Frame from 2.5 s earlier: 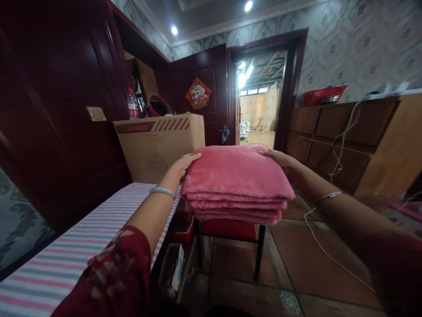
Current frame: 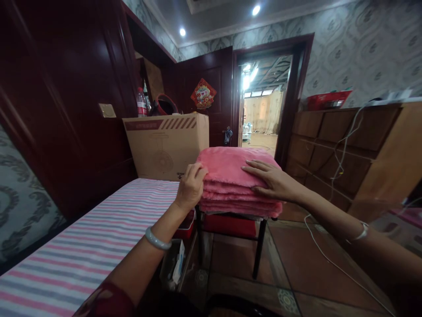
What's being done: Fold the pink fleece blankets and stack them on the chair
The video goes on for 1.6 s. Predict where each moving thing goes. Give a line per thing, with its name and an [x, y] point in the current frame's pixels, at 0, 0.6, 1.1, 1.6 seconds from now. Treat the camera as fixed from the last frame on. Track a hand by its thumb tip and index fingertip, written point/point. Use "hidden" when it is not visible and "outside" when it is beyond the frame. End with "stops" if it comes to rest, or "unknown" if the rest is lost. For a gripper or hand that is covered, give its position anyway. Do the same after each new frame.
left hand: [198, 178]/[208, 174] [199, 189]/[205, 179] [172, 228]/[179, 216] outside
right hand: [252, 188]/[241, 168] [249, 190]/[240, 167] [209, 251]/[198, 243] outside

